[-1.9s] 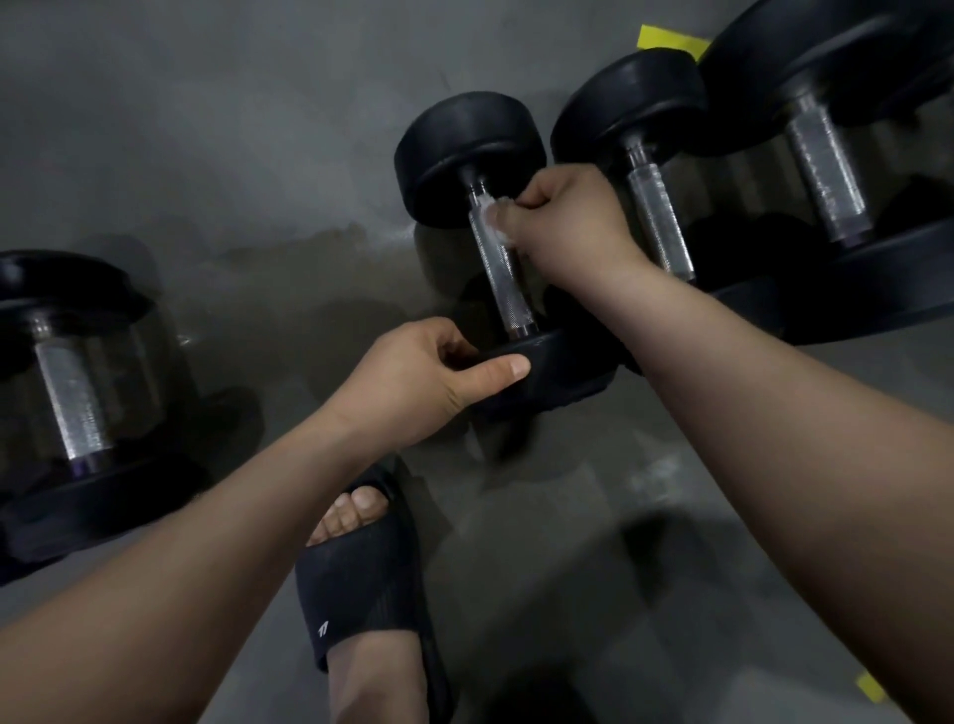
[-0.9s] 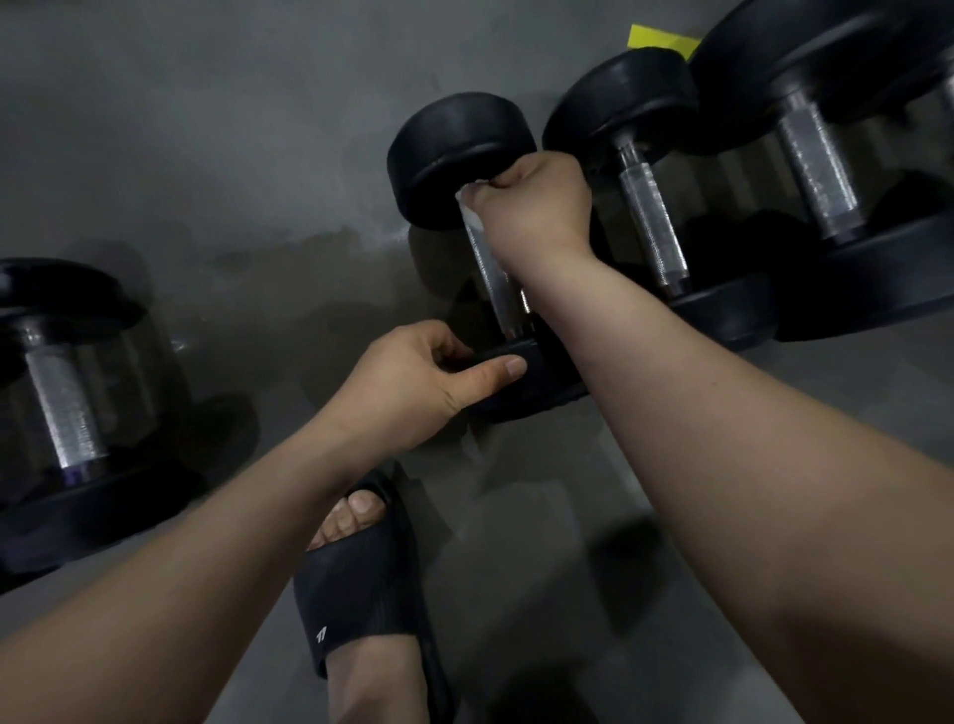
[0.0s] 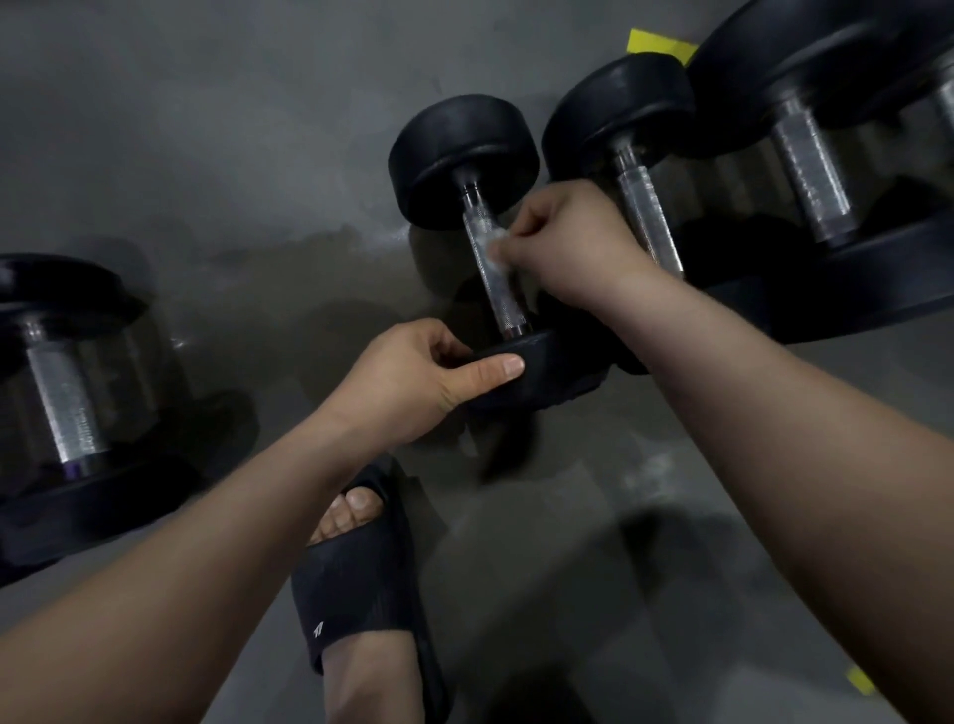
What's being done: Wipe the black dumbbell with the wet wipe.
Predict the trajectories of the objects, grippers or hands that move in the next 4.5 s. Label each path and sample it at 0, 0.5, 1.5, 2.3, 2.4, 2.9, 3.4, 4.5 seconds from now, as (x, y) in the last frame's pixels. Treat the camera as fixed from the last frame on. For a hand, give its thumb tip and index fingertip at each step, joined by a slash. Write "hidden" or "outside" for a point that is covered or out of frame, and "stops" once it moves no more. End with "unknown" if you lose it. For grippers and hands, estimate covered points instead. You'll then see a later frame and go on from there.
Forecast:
black dumbbell with chrome handle: (493, 257) (486, 260) (446, 272) stops
small white wet wipe: (496, 245) (513, 310) (474, 326) (454, 271) (450, 247) (450, 263) (435, 228) (424, 226)
left hand: (518, 358)/(472, 367) (507, 367)/(467, 369) (465, 360)/(440, 382) (463, 362)/(441, 382) stops
right hand: (486, 245)/(520, 252) (507, 323)/(539, 315) (474, 342)/(507, 331) (458, 282)/(473, 284) (455, 256)/(470, 263) (455, 263)/(457, 258) (435, 225)/(433, 234) (426, 224)/(421, 209)

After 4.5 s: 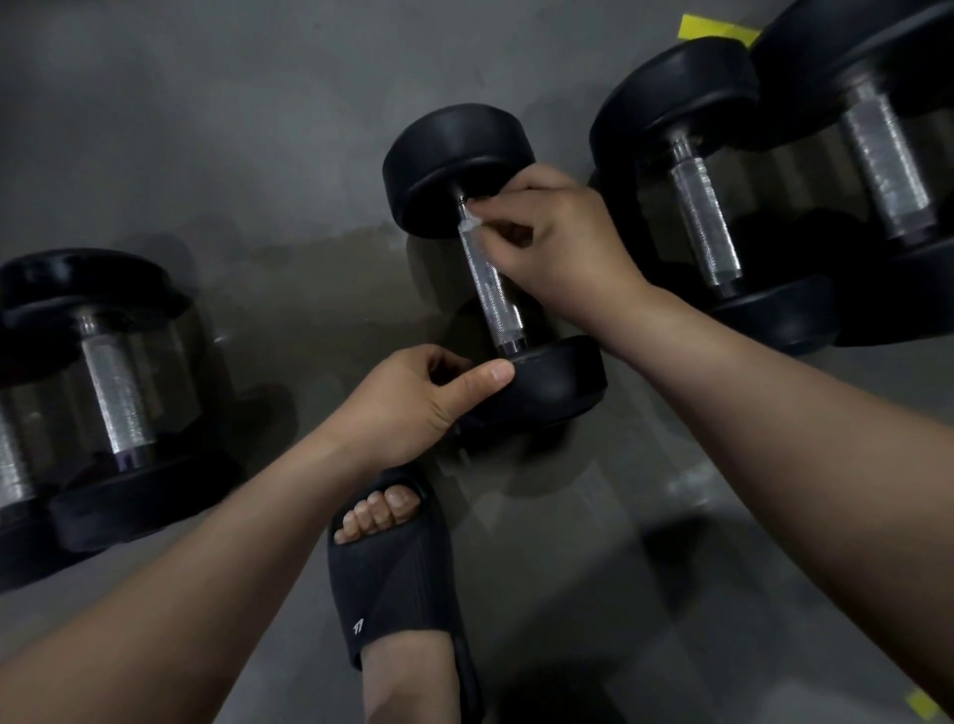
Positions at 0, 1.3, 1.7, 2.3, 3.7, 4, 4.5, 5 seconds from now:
black dumbbell with chrome handle: (489, 272) (488, 267) (488, 270) (482, 271) (482, 277) (479, 276) (472, 277) (461, 287)
small white wet wipe: (471, 221) (504, 319) (504, 295) (498, 286) (497, 289) (482, 237) (463, 221) (458, 246)
left hand: (508, 364)/(482, 379) (509, 364)/(486, 385) (509, 362)/(480, 383) (497, 364)/(476, 381) (515, 379)/(467, 388) (508, 379)/(468, 382) (498, 378)/(461, 373) (475, 398)/(451, 377)
right hand: (474, 220)/(468, 204) (504, 315)/(495, 298) (508, 300)/(508, 284) (495, 295)/(508, 279) (499, 293)/(509, 290) (476, 236)/(480, 233) (466, 215)/(465, 219) (466, 243)/(463, 246)

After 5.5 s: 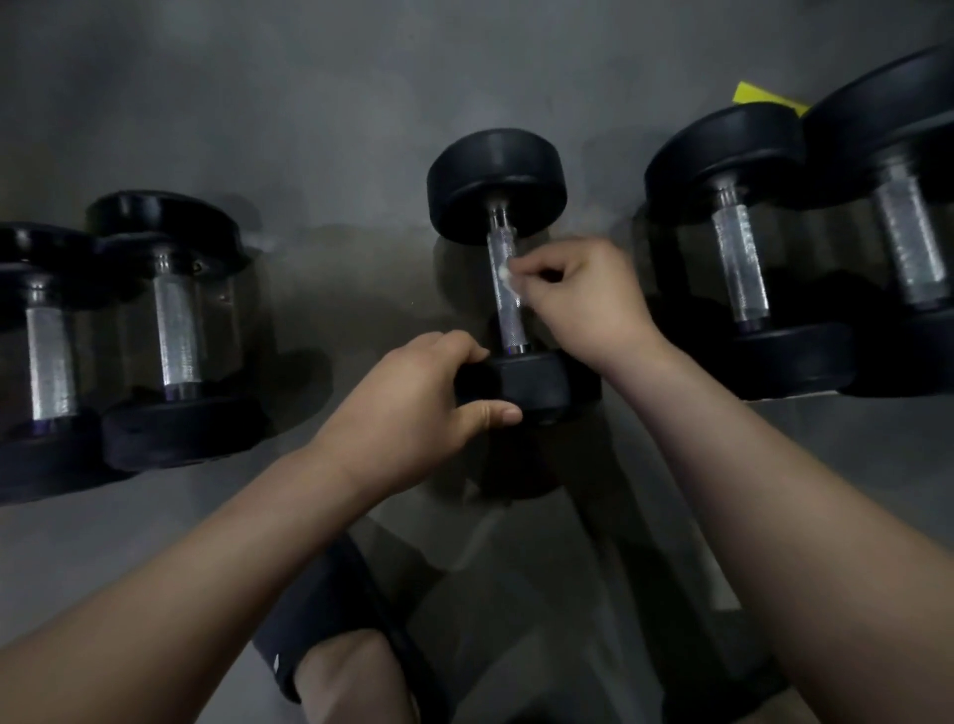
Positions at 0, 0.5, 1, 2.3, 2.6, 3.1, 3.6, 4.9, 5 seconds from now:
black dumbbell with chrome handle: (507, 279) (477, 283) (455, 286) (441, 291) (438, 291) (437, 291) (431, 291) stops
small white wet wipe: (508, 276) (483, 247) (461, 233) (461, 332) (453, 323) (455, 303) stops
left hand: (518, 414)/(488, 366) (489, 416)/(452, 374) (446, 419)/(442, 366) (434, 396)/(424, 375) (432, 399)/(424, 378) (429, 396)/(421, 379) (427, 399)/(413, 379) (417, 399)/(407, 379) (418, 398)/(408, 378)
right hand: (510, 269)/(507, 269) (483, 243)/(483, 241) (463, 229)/(463, 232) (451, 326)/(452, 316) (448, 324)/(449, 311) (460, 306)/(461, 296) (456, 304)/(457, 292) (457, 284)/(465, 273) (458, 293)/(457, 286)

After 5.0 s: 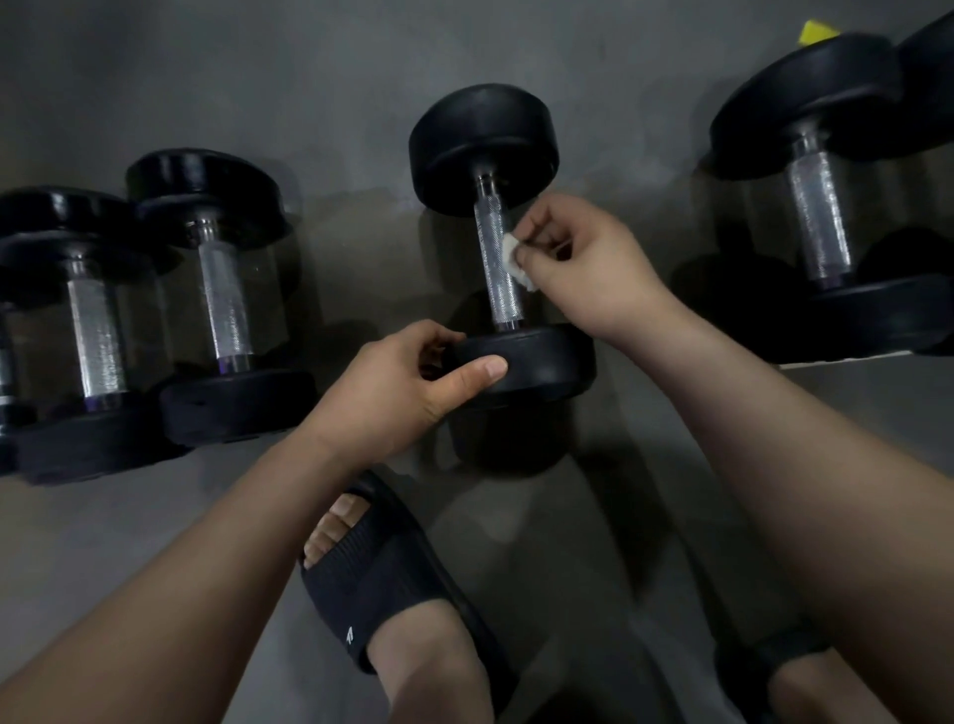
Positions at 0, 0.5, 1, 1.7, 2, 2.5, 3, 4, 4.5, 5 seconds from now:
black dumbbell with chrome handle: (496, 249) (496, 251) (496, 249) (495, 250) (497, 249) (495, 249) (494, 248) (492, 248) (485, 250) (476, 251)
small white wet wipe: (516, 260) (511, 263) (507, 254) (502, 250) (495, 204) (496, 217) (495, 231) (492, 191) (473, 203) (470, 183)
left hand: (498, 362)/(473, 345) (498, 365)/(475, 347) (499, 363)/(474, 349) (497, 364)/(474, 347) (501, 366)/(474, 349) (497, 366)/(471, 349) (497, 367)/(474, 350) (493, 365)/(470, 348) (480, 375)/(478, 331) (464, 371)/(464, 343)
right hand: (524, 254)/(523, 246) (520, 254)/(516, 252) (502, 265)/(515, 252) (498, 252)/(505, 238) (488, 199)/(496, 206) (484, 208)/(494, 217) (489, 221)/(502, 216) (501, 193)/(502, 212) (484, 218)/(471, 214) (465, 191)/(499, 213)

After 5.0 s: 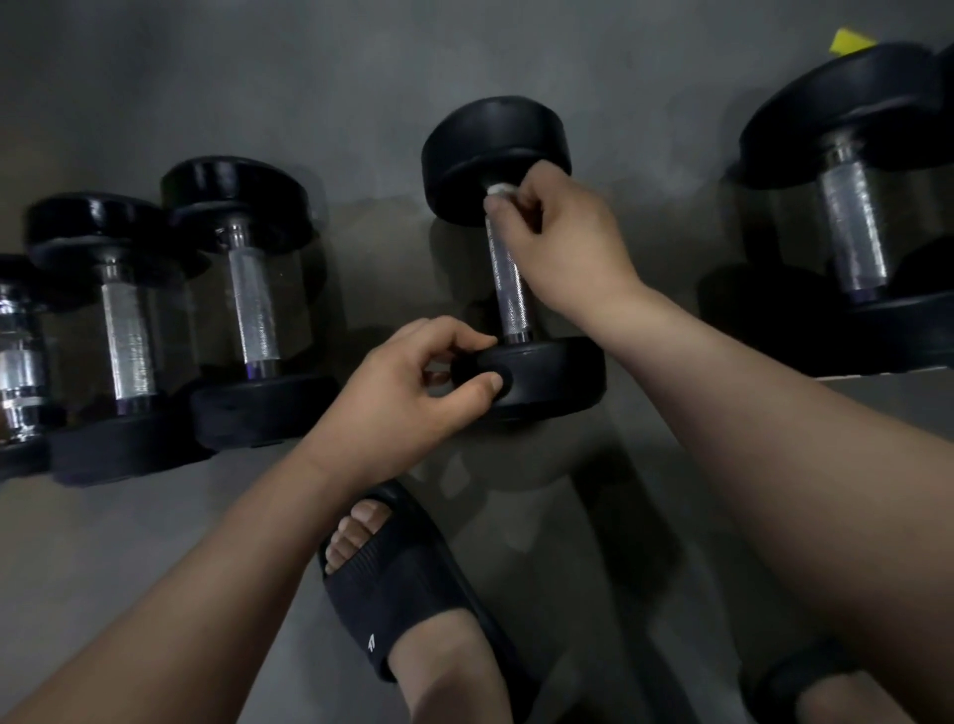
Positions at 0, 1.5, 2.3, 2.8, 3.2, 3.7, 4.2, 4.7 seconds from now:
black dumbbell with chrome handle: (508, 261) (502, 262) (498, 264) (495, 264) (493, 265) (487, 267) (460, 271) (447, 271)
small white wet wipe: (501, 193) (515, 215) (503, 250) (492, 220) (493, 287) (493, 283) (471, 339) (452, 299)
left hand: (493, 380)/(494, 352) (482, 380)/(483, 354) (476, 380)/(476, 361) (495, 370)/(470, 364) (486, 370)/(466, 365) (482, 363)/(451, 371) (463, 372)/(423, 369) (441, 348)/(404, 382)
right hand: (495, 200)/(529, 222) (515, 225)/(527, 225) (506, 247)/(503, 245) (497, 217)/(493, 219) (492, 281)/(491, 274) (491, 282)/(490, 275) (478, 340)/(473, 333) (456, 295)/(452, 288)

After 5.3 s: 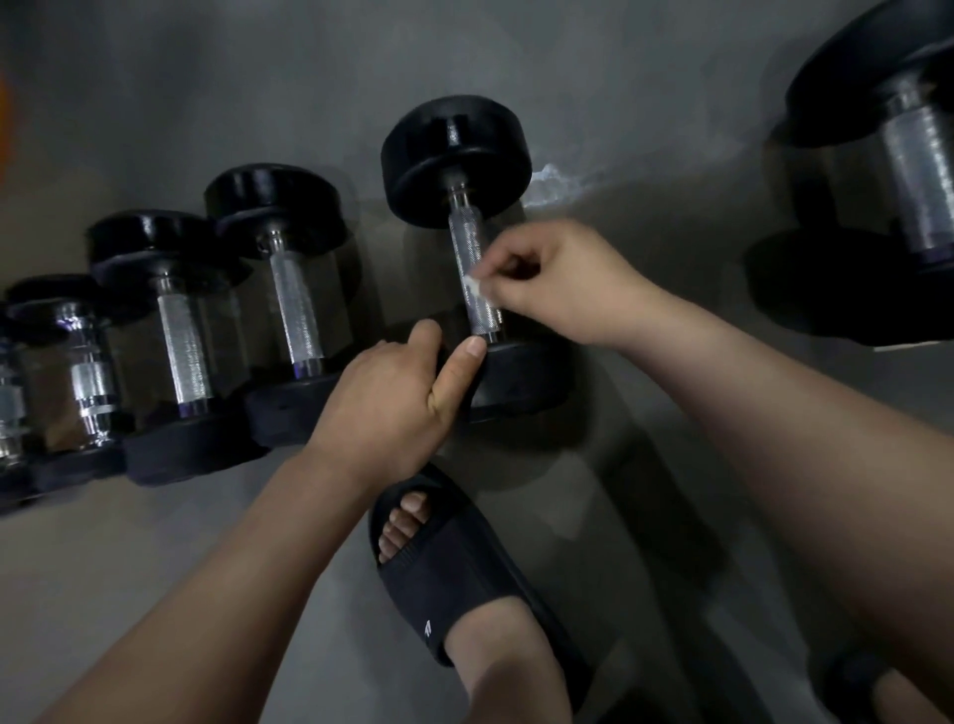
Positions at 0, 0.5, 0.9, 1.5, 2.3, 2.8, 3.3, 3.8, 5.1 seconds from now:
black dumbbell with chrome handle: (474, 261) (469, 260) (467, 263) (471, 266) (445, 269) (436, 271) (428, 273) stops
small white wet wipe: (474, 285) (462, 242) (466, 232) (468, 208) (437, 274) (444, 298) (446, 340) (445, 325) (453, 326)
left hand: (475, 340)/(436, 368) (482, 344)/(433, 366) (491, 353)/(433, 366) (488, 353)/(435, 372) (438, 346)/(410, 388) (416, 349)/(415, 384) (429, 350)/(389, 406) (433, 354)/(390, 397) (430, 326)/(403, 366)
right hand: (478, 282)/(478, 280) (467, 236)/(466, 237) (470, 231)/(468, 236) (471, 204)/(466, 207) (440, 271)/(439, 266) (450, 304)/(443, 288) (458, 346)/(446, 336) (450, 333)/(447, 323) (459, 339)/(470, 335)

